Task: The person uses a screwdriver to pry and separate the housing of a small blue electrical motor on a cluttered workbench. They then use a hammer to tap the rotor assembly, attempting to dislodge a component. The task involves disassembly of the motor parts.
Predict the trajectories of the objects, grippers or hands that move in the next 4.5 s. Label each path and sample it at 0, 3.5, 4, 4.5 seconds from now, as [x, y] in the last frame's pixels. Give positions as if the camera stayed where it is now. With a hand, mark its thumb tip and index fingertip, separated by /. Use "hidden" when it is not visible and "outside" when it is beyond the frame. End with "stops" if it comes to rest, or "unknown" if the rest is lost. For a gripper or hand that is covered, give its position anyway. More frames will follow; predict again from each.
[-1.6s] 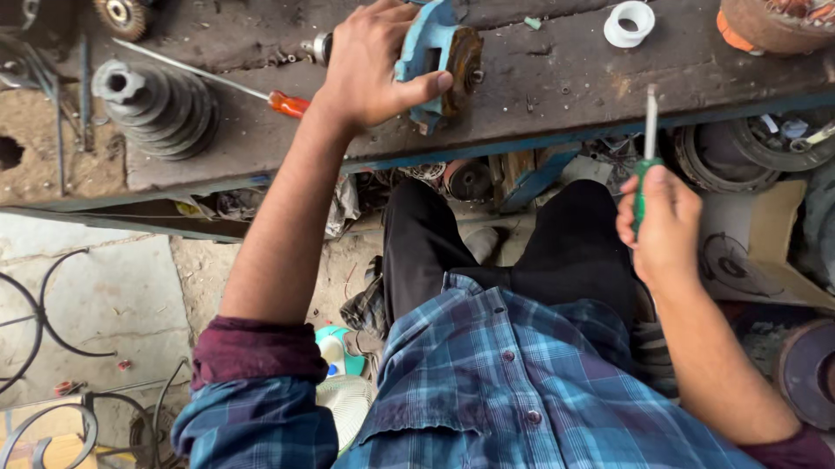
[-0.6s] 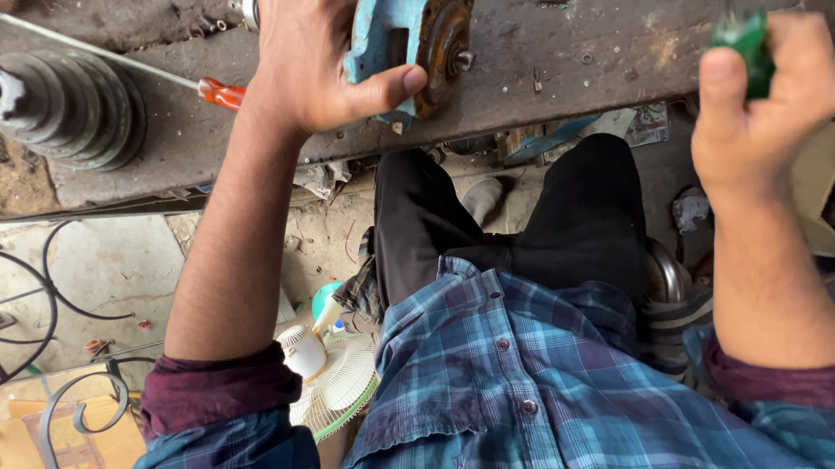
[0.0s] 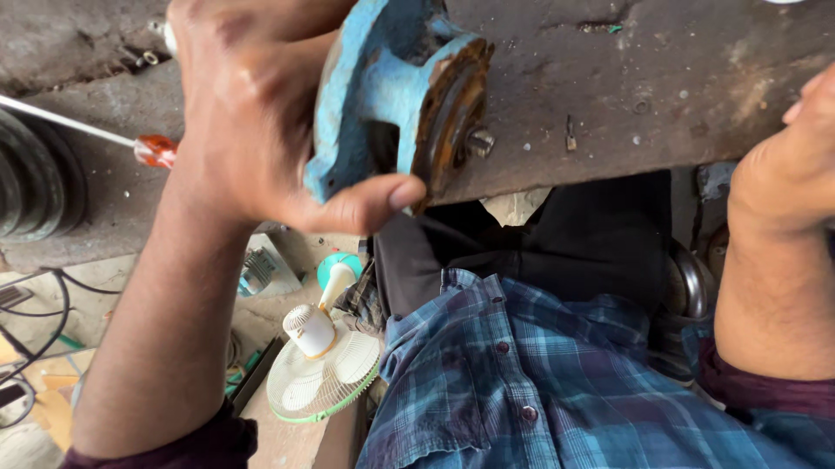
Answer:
blue motor housing with rotor shaft: [365, 104] hidden hidden outside
left hand: [404, 192]/[347, 87] [434, 300]/[408, 282] [459, 287]/[441, 260] [437, 284]/[420, 259]

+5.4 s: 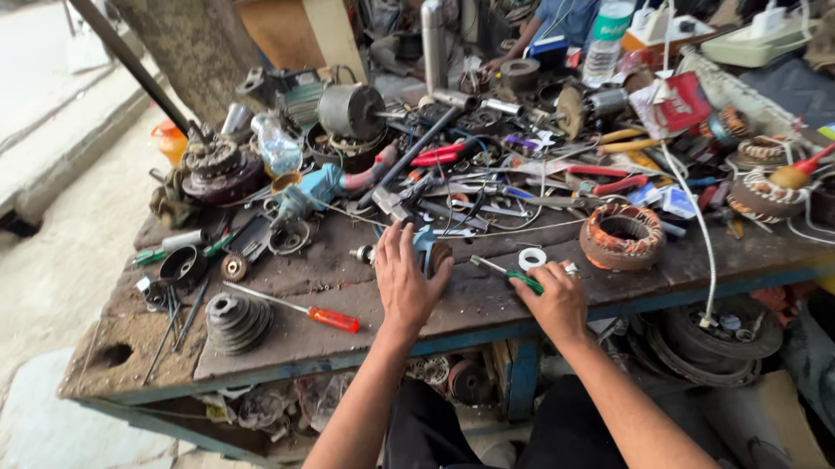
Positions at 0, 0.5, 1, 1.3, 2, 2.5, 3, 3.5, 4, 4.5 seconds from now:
green-handled screwdriver: [510, 274] [513, 272] [481, 300] [487, 294] [469, 303] [486, 286] [489, 280] [458, 302] [455, 301] [501, 280]
blue motor housing with rotor shaft: [423, 250] [426, 262] [428, 258] [426, 267] [421, 263] [426, 261] [426, 262] [422, 259] [431, 256] [429, 253]
left hand: [446, 262]/[412, 229] [430, 259]/[413, 237] [430, 260]/[422, 242] [413, 254]/[411, 243] [406, 238]/[403, 249] [408, 250]/[405, 248] [412, 239]/[407, 245] [411, 238]/[405, 248] [409, 236]/[408, 243] [404, 239]/[403, 237]
right hand: [513, 279]/[530, 275] [517, 283]/[533, 278] [490, 306]/[485, 320] [495, 297]/[490, 313] [468, 306]/[471, 327] [493, 285]/[497, 310] [493, 275]/[503, 301] [458, 307]/[457, 330] [455, 303]/[445, 322] [493, 308]/[500, 285]

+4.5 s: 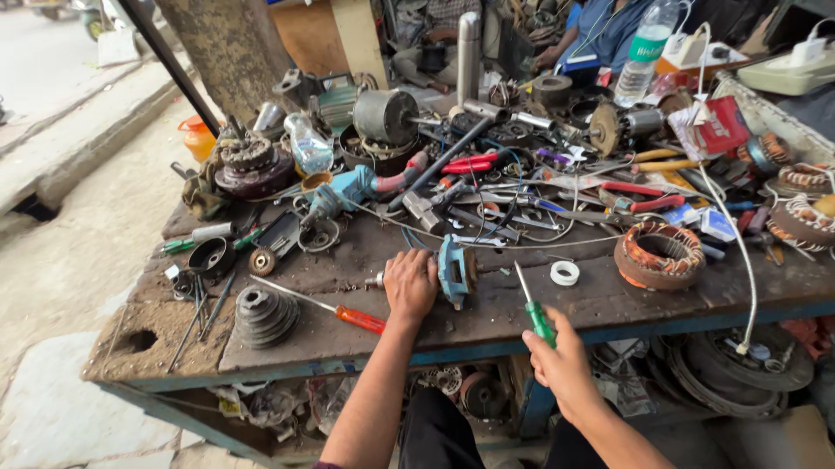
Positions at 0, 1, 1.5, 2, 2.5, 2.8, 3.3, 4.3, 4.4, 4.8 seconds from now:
green-handled screwdriver: [531, 304] [523, 289] [516, 305] [511, 326] [513, 313] [514, 308] [515, 311] [513, 327] [516, 332] [518, 311]
left hand: [432, 257]/[430, 255] [433, 263]/[430, 267] [432, 266]/[431, 268] [440, 263]/[434, 268] [443, 255]/[435, 264] [442, 260]/[434, 269] [438, 254]/[430, 268] [439, 261]/[427, 274] [441, 258]/[425, 273] [441, 254]/[429, 264]
right hand: [523, 333]/[529, 309] [539, 288]/[519, 281] [529, 312]/[523, 321] [520, 334]/[531, 351] [519, 326]/[536, 332] [521, 324]/[535, 323] [516, 320]/[536, 324] [508, 336]/[523, 355] [515, 339]/[531, 355] [519, 321]/[542, 337]

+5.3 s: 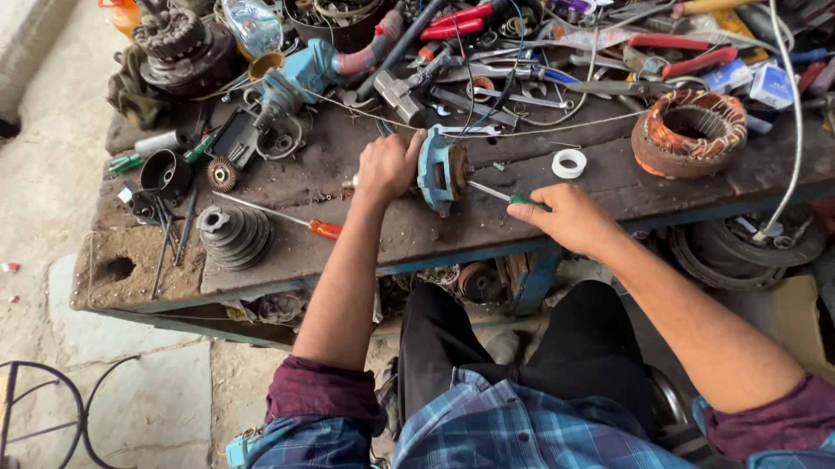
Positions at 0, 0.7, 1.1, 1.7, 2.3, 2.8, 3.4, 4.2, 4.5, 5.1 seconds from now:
green-handled screwdriver: [510, 199] [521, 212] [527, 195] [505, 225] [499, 254] [519, 239] [520, 214] [514, 227] [518, 203] [512, 224]
blue motor housing with rotor shaft: [434, 171] [441, 179] [446, 174] [444, 179] [444, 186] stops
left hand: [425, 136]/[404, 162] [428, 144]/[412, 162] [434, 145]/[416, 160] [433, 154]/[415, 169] [435, 160]/[416, 176] [434, 160]/[418, 175] [436, 159]/[415, 169] [427, 162]/[415, 174] [436, 158]/[415, 172] [432, 156]/[414, 174]
right hand: [512, 212]/[545, 225] [520, 224]/[547, 242] [524, 210]/[557, 217] [498, 231]/[521, 250] [495, 261]/[508, 273] [519, 244]/[540, 262] [522, 210]/[546, 234] [516, 227]/[531, 255] [520, 203]/[547, 225] [513, 227]/[536, 251]

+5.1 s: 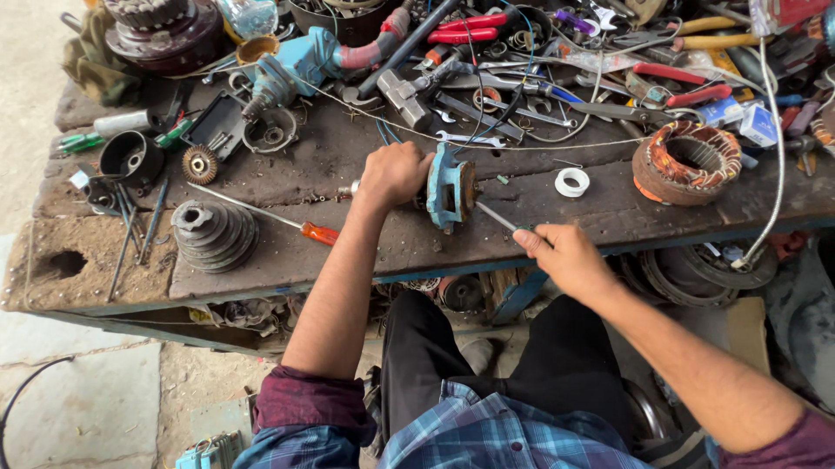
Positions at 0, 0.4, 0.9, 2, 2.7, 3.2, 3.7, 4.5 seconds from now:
green-handled screwdriver: [517, 231] [501, 244] [511, 250] [522, 213] [514, 232] [501, 250] [486, 255] [469, 255]
left hand: [437, 153]/[415, 170] [436, 158]/[417, 174] [432, 163]/[421, 168] [413, 154]/[403, 169] stops
right hand: [519, 234]/[537, 259] [499, 244]/[501, 273] [513, 253]/[519, 281] [527, 210]/[537, 240] [516, 230]/[533, 260] [503, 254]/[511, 287] [487, 257]/[483, 288] [471, 261]/[460, 288]

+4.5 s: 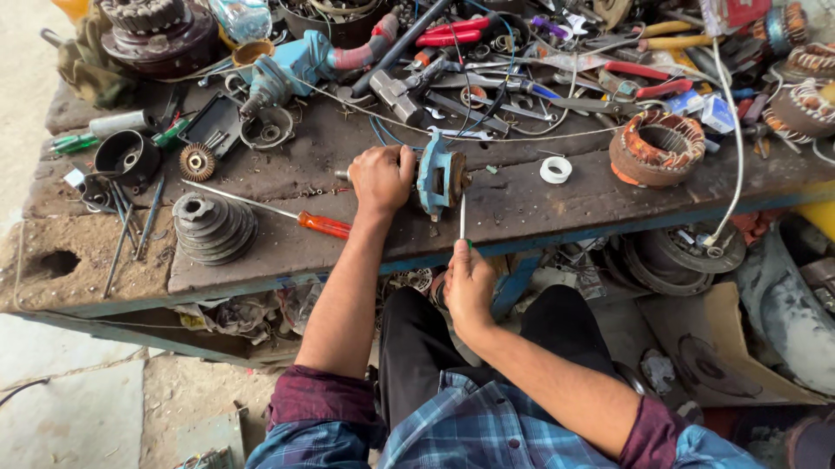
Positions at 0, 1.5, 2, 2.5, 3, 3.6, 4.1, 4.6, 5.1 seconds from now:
green-handled screwdriver: [463, 240] [508, 209] [498, 207] [471, 227] [500, 198] [466, 230] [473, 225] [488, 232] [493, 257]
blue motor housing with rotor shaft: [433, 176] [432, 174] [429, 173] [431, 171] [426, 177] [429, 178] [431, 172] [425, 184] [428, 205]
left hand: [409, 147]/[403, 159] [401, 150]/[396, 165] [407, 150]/[400, 157] [408, 151]/[399, 158] [406, 154]/[399, 160] [404, 154]/[396, 165] [407, 151]/[399, 159] [409, 159]/[402, 166] [410, 184]/[402, 187]
right hand: [465, 244]/[456, 271] [514, 201]/[513, 231] [505, 205]/[515, 233] [474, 230]/[470, 259] [505, 190]/[524, 217] [468, 229]/[463, 257] [477, 226]/[474, 256] [495, 233]/[498, 263] [500, 251]/[504, 278]

